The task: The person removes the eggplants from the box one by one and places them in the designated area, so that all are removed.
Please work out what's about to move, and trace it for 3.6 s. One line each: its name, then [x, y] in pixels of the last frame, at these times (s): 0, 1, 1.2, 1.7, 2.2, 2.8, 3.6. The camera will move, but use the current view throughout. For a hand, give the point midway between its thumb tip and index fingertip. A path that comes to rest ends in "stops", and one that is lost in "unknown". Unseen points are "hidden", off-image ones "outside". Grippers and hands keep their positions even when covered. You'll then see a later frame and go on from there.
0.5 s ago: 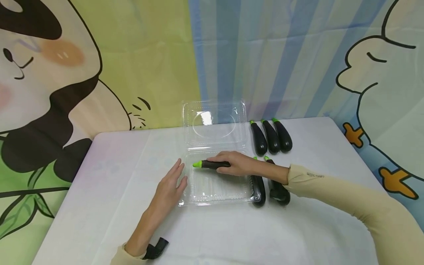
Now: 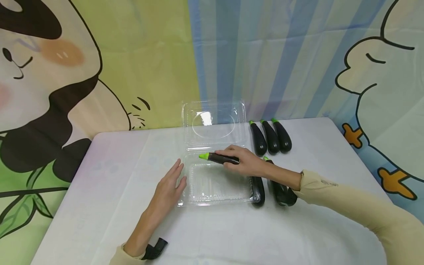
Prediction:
dark purple eggplant with green stem: [224, 159] [257, 161] [264, 161] [286, 162] [294, 169] [297, 175] hidden
right hand: [218, 158] [255, 161] [262, 161] [287, 160] [295, 167] [300, 169] unknown

